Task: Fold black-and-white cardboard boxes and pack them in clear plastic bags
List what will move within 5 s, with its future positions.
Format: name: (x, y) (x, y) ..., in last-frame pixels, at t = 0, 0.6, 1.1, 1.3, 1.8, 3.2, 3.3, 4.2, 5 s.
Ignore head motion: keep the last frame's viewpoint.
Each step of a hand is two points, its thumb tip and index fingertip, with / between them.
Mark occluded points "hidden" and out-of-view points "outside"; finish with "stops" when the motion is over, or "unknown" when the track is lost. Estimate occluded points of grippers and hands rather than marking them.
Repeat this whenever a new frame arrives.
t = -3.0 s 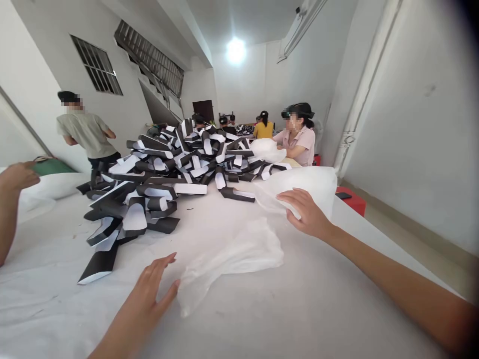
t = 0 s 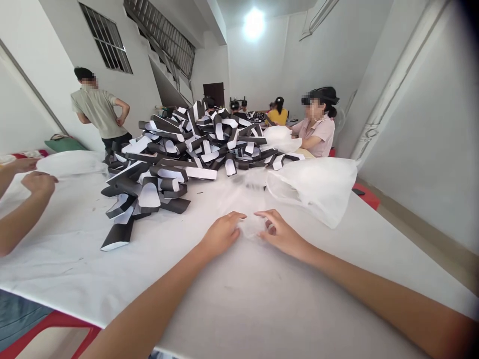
clear plastic bag: (251, 223) (244, 226) (243, 238) (239, 236) (248, 233) stops
black-and-white folded cardboard piece: hidden hidden hidden hidden hidden (222, 178) (227, 179) (234, 172) (216, 173)
black-and-white folded cardboard piece: hidden hidden hidden hidden hidden (221, 207) (220, 204) (214, 185) (206, 196)
left hand: (237, 230)/(248, 218) (193, 249)/(211, 245) (233, 209)/(230, 198) (231, 218)/(221, 206) (191, 199)/(192, 191) (221, 215)/(226, 194) (220, 213)/(219, 187) (214, 205)/(210, 187) (204, 195)/(203, 185)
right hand: (259, 231)/(255, 214) (296, 244)/(277, 230) (242, 201)/(241, 190) (246, 208)/(244, 199) (260, 186)/(259, 173) (227, 187)/(221, 190) (230, 186)/(224, 188) (238, 181)/(234, 178) (220, 189)/(217, 182)

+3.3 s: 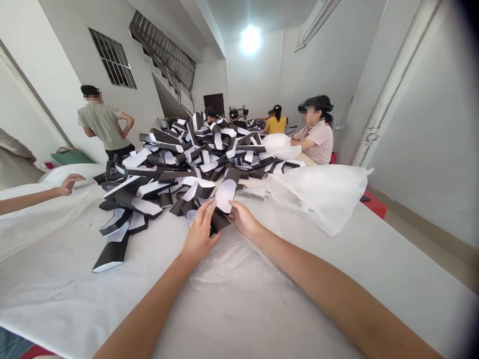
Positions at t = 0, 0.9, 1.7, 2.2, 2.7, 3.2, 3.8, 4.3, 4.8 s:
black-and-white folded cardboard piece: (226, 192) (233, 185) (214, 186) (230, 168) (213, 202) (214, 203) (207, 203) (212, 200) (275, 172)
black-and-white folded cardboard piece: (219, 219) (212, 199) (204, 211) (206, 207) (199, 207) (210, 221) (204, 219) (212, 214) (270, 187)
left hand: (219, 229)/(217, 202) (213, 221)/(208, 201) (202, 210)/(201, 199) (213, 217)/(210, 207) (202, 208)/(205, 198) (206, 212)/(215, 209) (198, 214)/(212, 212) (190, 204)/(200, 200) (232, 266)/(232, 242)
right hand: (229, 200)/(222, 201) (237, 193)/(233, 191) (218, 203)/(215, 195) (240, 172)/(234, 175) (221, 206)/(217, 195) (217, 199)/(211, 198) (234, 217)/(220, 190) (235, 210)/(224, 190) (296, 194)/(295, 172)

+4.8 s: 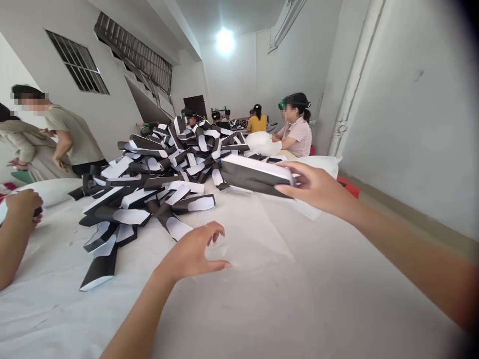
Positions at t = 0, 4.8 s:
clear plastic bag: (251, 234) (251, 250)
black-and-white folded cardboard piece: (257, 168) (244, 195)
black-and-white folded cardboard piece: (254, 182) (238, 202)
left hand: (226, 260)/(224, 238) (234, 240)/(233, 224)
right hand: (277, 186)/(275, 167) (263, 244)/(240, 238)

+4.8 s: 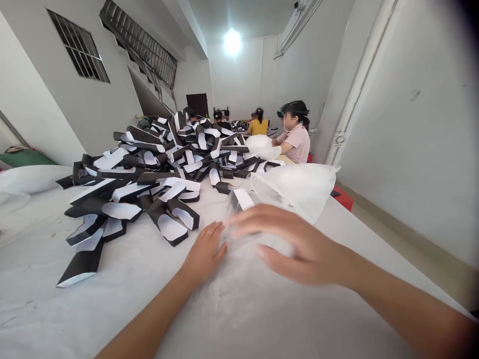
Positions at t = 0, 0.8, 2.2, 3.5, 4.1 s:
clear plastic bag: (243, 254) (233, 250) (226, 264) stops
black-and-white folded cardboard piece: (183, 213) (183, 213) (212, 187) (223, 211) (212, 206)
black-and-white folded cardboard piece: (168, 224) (168, 224) (181, 223) (202, 233) (203, 223)
left hand: (226, 243)/(227, 225) (217, 239)/(214, 230) (180, 216)/(181, 222) (199, 224)/(211, 217) (207, 225)/(210, 211)
right hand: (257, 251)/(234, 243) (245, 221)/(238, 211) (228, 208)/(237, 206) (238, 193)/(237, 187) (221, 220)/(220, 203)

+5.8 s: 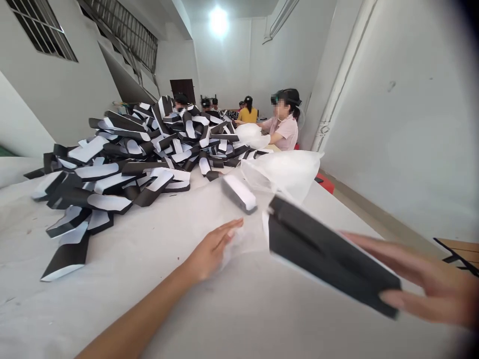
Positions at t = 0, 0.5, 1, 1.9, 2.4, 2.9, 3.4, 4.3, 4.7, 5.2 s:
clear plastic bag: (247, 229) (255, 220) (248, 221) (229, 224) (232, 219) (241, 229) (231, 240) stops
black-and-white folded cardboard piece: hidden (285, 243) (251, 212) (224, 188) stops
black-and-white folded cardboard piece: (155, 186) (155, 186) (155, 186) (155, 186) (155, 186) (155, 186) (154, 187) (227, 177) (254, 182) (245, 192)
black-and-white folded cardboard piece: hidden hidden hidden hidden hidden hidden hidden (179, 192) (208, 213) (208, 215)
left hand: (234, 232)/(244, 222) (236, 228)/(244, 208) (242, 242)/(244, 214) (209, 225)/(212, 234) (215, 206)/(221, 201) (217, 211)/(217, 199) (144, 207)/(131, 194) (211, 210)/(204, 195) (202, 215)/(203, 202) (192, 219)/(200, 206)

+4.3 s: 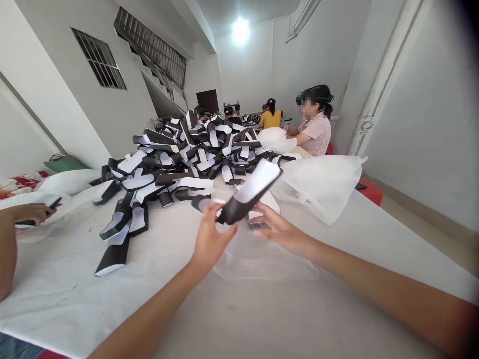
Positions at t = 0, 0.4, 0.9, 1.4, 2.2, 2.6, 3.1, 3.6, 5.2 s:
clear plastic bag: (263, 254) (263, 254) (263, 254) (263, 254) (263, 254) (263, 254) (263, 254) (263, 254) (258, 222)
black-and-white folded cardboard piece: (251, 191) (280, 197) (270, 206) (236, 199) (222, 220) (225, 218) (230, 200) (233, 195) (283, 270)
black-and-white folded cardboard piece: (204, 203) (231, 226) (231, 226) (230, 228) (222, 228) (224, 227) (216, 208) (214, 209) (277, 290)
left hand: (234, 223)/(227, 207) (225, 227)/(226, 213) (215, 229)/(223, 217) (216, 229)/(217, 209) (214, 230)/(214, 217) (209, 228)/(204, 209) (219, 219)/(224, 209) (223, 221)/(227, 209) (228, 238)/(235, 217)
right hand: (257, 232)/(251, 206) (270, 212)/(263, 203) (263, 230)/(258, 214) (239, 228)/(244, 196) (236, 234)/(235, 217) (239, 238)/(239, 217) (238, 230)/(241, 207) (243, 223)/(241, 205) (327, 318)/(298, 266)

